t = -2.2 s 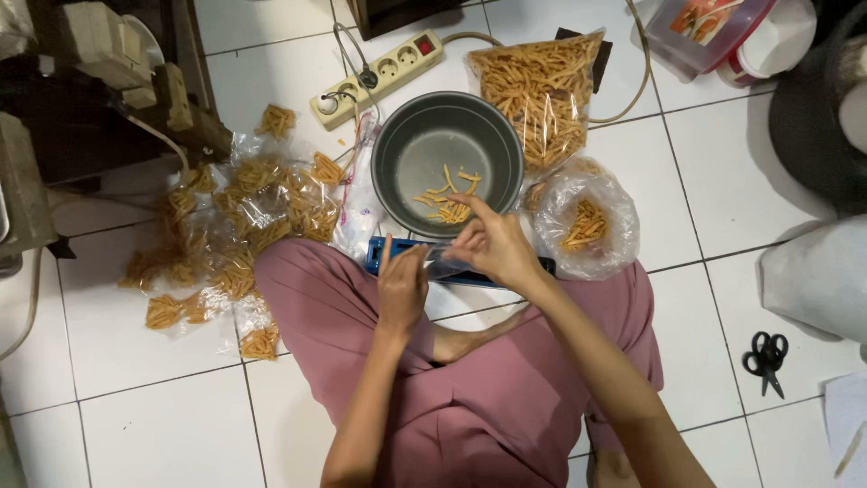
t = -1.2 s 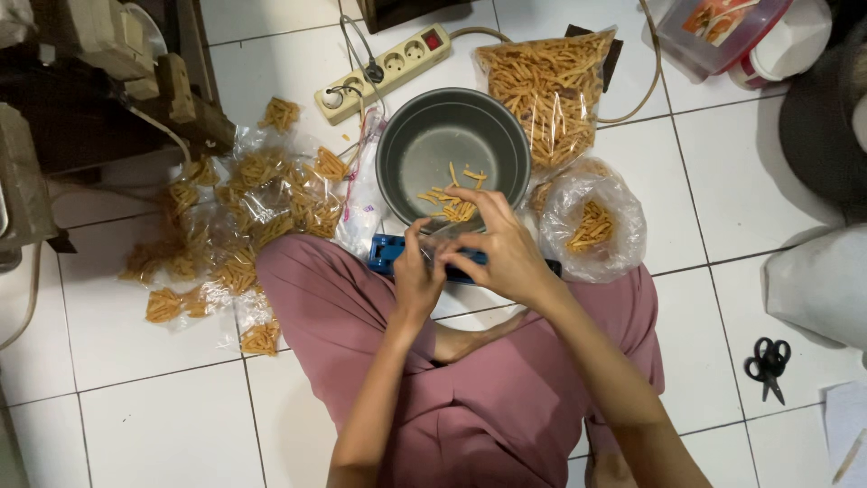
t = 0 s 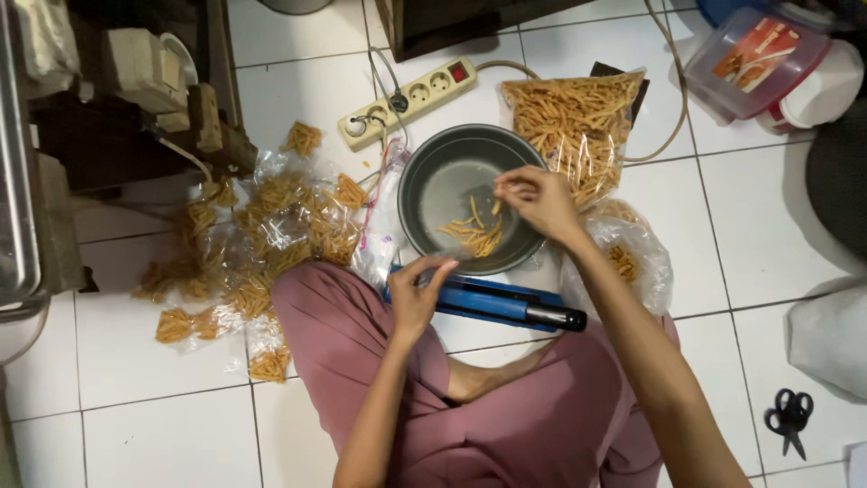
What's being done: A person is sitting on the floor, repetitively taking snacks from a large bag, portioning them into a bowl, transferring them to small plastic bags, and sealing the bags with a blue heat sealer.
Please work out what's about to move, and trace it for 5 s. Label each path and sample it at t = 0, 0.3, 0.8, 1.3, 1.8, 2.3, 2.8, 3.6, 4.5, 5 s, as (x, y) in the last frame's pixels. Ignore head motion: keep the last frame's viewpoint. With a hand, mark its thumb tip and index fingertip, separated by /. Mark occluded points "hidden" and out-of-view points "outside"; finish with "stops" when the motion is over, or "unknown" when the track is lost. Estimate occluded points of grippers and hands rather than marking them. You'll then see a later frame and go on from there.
small clear plastic bag: (436, 266) (453, 271) (462, 274) (460, 278) (457, 286) (436, 271) (438, 272) (457, 277) (465, 297) (465, 299)
pinch of orange snack sticks: (497, 203) (492, 254) (482, 269) hidden hidden hidden hidden hidden hidden hidden
pinch of orange snack sticks: hidden hidden hidden hidden (493, 231) (493, 231) (486, 230) (460, 268) hidden hidden
left hand: (456, 262)/(453, 261) (469, 269)/(463, 270) (463, 272)/(454, 275) (460, 271)/(467, 274) (491, 310)/(473, 244) (454, 264)/(452, 261) (443, 262)/(443, 262) (470, 275)/(465, 270) (468, 283)/(488, 272) (456, 275)/(465, 303)
right hand: (497, 196)/(496, 181) (501, 250)/(508, 243) (497, 263)/(498, 272) (476, 290)/(478, 284) (476, 297)/(470, 293) (486, 219)/(484, 210) (488, 241)/(489, 238) (479, 271)/(463, 274) (479, 275)/(479, 273) (474, 291)/(471, 285)

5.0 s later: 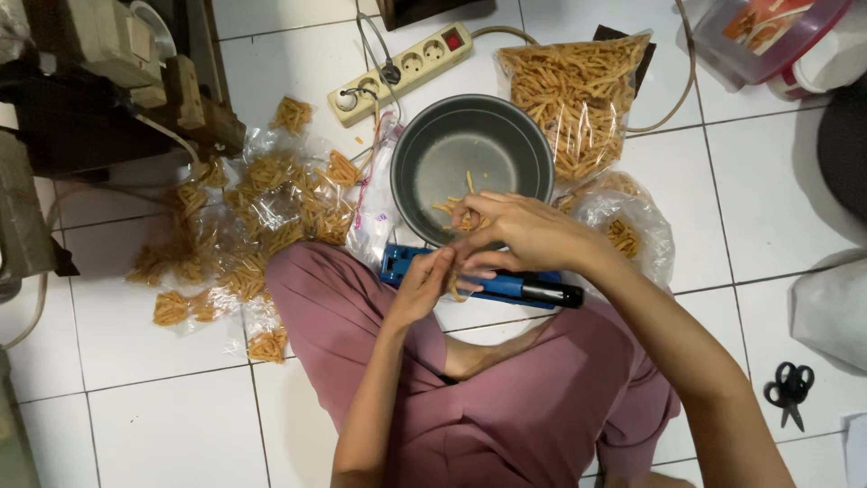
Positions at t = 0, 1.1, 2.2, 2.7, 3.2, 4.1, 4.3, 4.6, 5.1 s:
small clear plastic bag: (459, 275) (456, 266) (448, 247) (434, 239) (441, 240) (464, 263) (464, 260) (465, 260) (459, 253)
long curved snack stick: (470, 182) (470, 182) (470, 182) (470, 184) (486, 166) hidden hidden hidden hidden
left hand: (450, 251)/(460, 279) (453, 246)/(461, 229) (468, 257)/(457, 244) (449, 249)/(441, 246) (454, 256)/(447, 253) (481, 275)/(474, 266) (480, 266)/(471, 270) (460, 252)/(468, 256) (454, 248)/(457, 260)
right hand: (468, 266)/(464, 261) (452, 263)/(458, 260) (470, 250)/(471, 248) (467, 185)/(457, 168) (508, 157)/(506, 143) (481, 256)/(489, 259) (472, 249)/(464, 250) (474, 254)/(474, 250) (468, 259)/(478, 255)

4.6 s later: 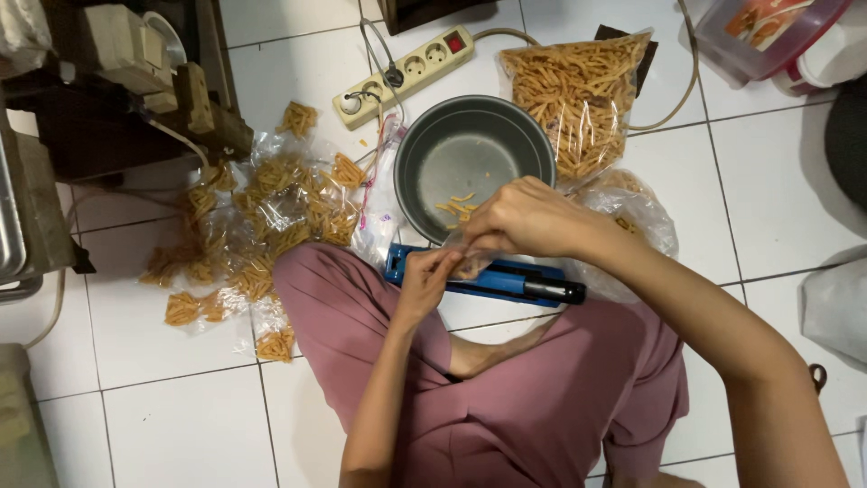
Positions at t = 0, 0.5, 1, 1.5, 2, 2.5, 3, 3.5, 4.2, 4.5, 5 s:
small clear plastic bag: (466, 256) (459, 249) (458, 254) (447, 233) (432, 223) (446, 235) (449, 244) (452, 241) (465, 250) stops
pinch of orange snack sticks: hidden hidden hidden hidden hidden (470, 207) (511, 174) (516, 187) (474, 239) hidden hidden
left hand: (461, 249)/(469, 254) (455, 245)/(459, 258) (449, 241)/(461, 250) (460, 257)/(460, 248) (442, 237)/(448, 230) (454, 252)/(449, 244) (464, 252)/(457, 254) (464, 251)/(451, 253) (467, 250)/(462, 257) (481, 264)/(471, 264) (485, 265)/(466, 262)
right hand: (473, 249)/(474, 246) (467, 254)/(477, 250) (478, 242)/(459, 244) (472, 225)/(472, 230) (463, 208)/(460, 189) (468, 209)/(463, 197) (501, 191)/(497, 174) (518, 200)/(512, 178) (481, 243)/(476, 234) (490, 245)/(487, 243) (483, 254)/(494, 259)

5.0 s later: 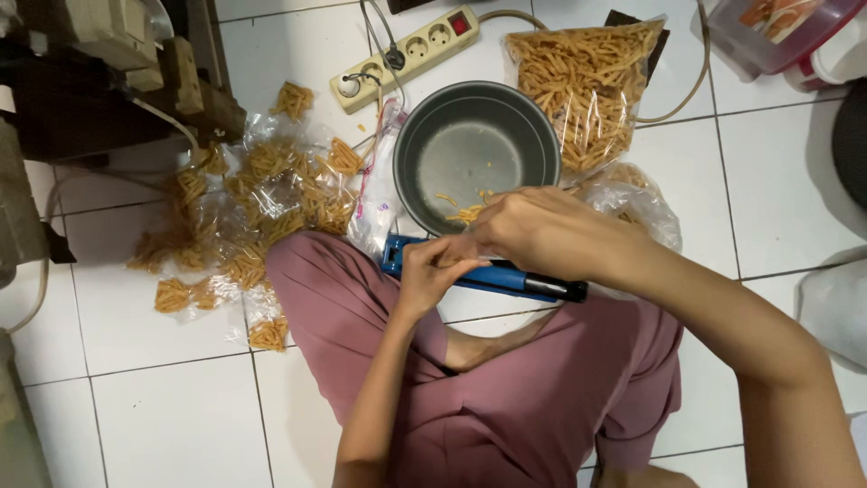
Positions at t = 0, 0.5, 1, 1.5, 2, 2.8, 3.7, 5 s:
small clear plastic bag: (463, 248) (457, 236) (423, 224) (440, 225) (453, 226) (464, 231) (466, 249) (454, 225)
pinch of orange snack sticks: hidden hidden (483, 202) (501, 176) (479, 220) hidden hidden hidden
left hand: (486, 262)/(467, 258) (482, 254)/(472, 242) (439, 229)/(438, 222) (461, 239)/(455, 237) (467, 240)/(460, 238) (469, 243)/(466, 239) (492, 259)/(484, 225) (460, 235)/(460, 229)
right hand: (487, 251)/(497, 258) (474, 220)/(466, 224) (483, 214)/(480, 195) (502, 182)/(501, 171) (488, 230)/(483, 206) (490, 215)/(491, 221) (483, 239)/(490, 242) (474, 229)/(480, 224)

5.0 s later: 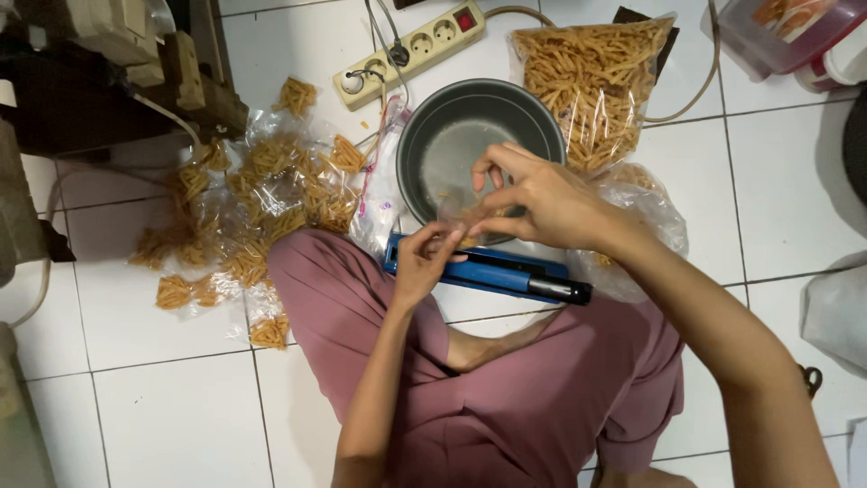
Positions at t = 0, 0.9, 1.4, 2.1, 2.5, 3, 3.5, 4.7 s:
small clear plastic bag: (458, 225) (437, 224) (457, 219) (459, 223) (462, 222) (469, 215) (473, 217) (465, 216)
pinch of orange snack sticks: hidden (483, 208) (510, 156) (486, 191) (487, 195) (492, 170) (491, 201) hidden
left hand: (463, 235)/(464, 229) (458, 243)/(445, 226) (466, 237)/(455, 221) (481, 236)/(468, 218) (483, 236)/(472, 219) (486, 228)/(474, 209) (492, 231)/(482, 213) (484, 233)/(474, 215)
right hand: (477, 230)/(484, 225) (480, 214)/(480, 205) (514, 161)/(515, 143) (484, 199)/(484, 174) (491, 204)/(487, 191) (492, 190)/(487, 167) (497, 205)/(490, 202) (479, 223)/(486, 218)

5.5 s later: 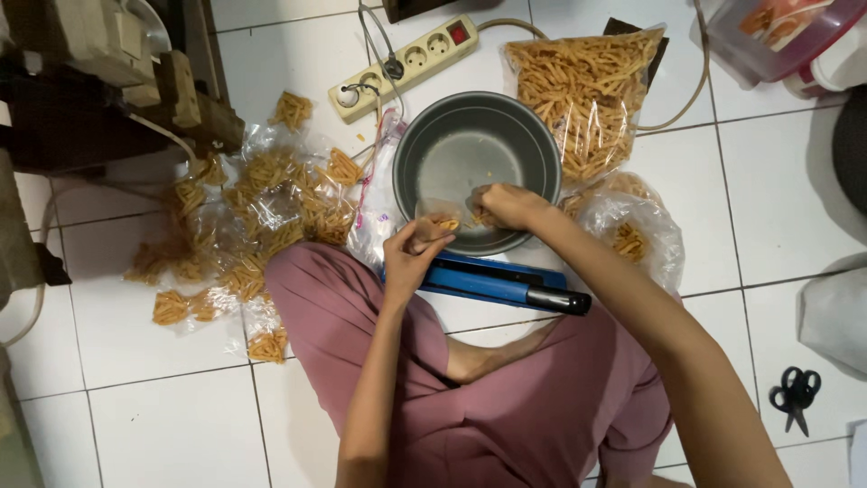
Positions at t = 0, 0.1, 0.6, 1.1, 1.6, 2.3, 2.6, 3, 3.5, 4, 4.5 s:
pinch of orange snack sticks: hidden hidden hidden hidden (487, 219) (485, 183) hidden hidden hidden hidden hidden
right hand: (481, 224)/(479, 213) (480, 223)/(480, 214) (487, 218)/(491, 211) (467, 229)/(466, 223) (489, 231)/(481, 207) (488, 200)/(480, 178) (459, 228)/(455, 221) (463, 222)/(455, 196) (462, 230)/(465, 220) (485, 239)/(469, 225) (479, 235)/(476, 227)

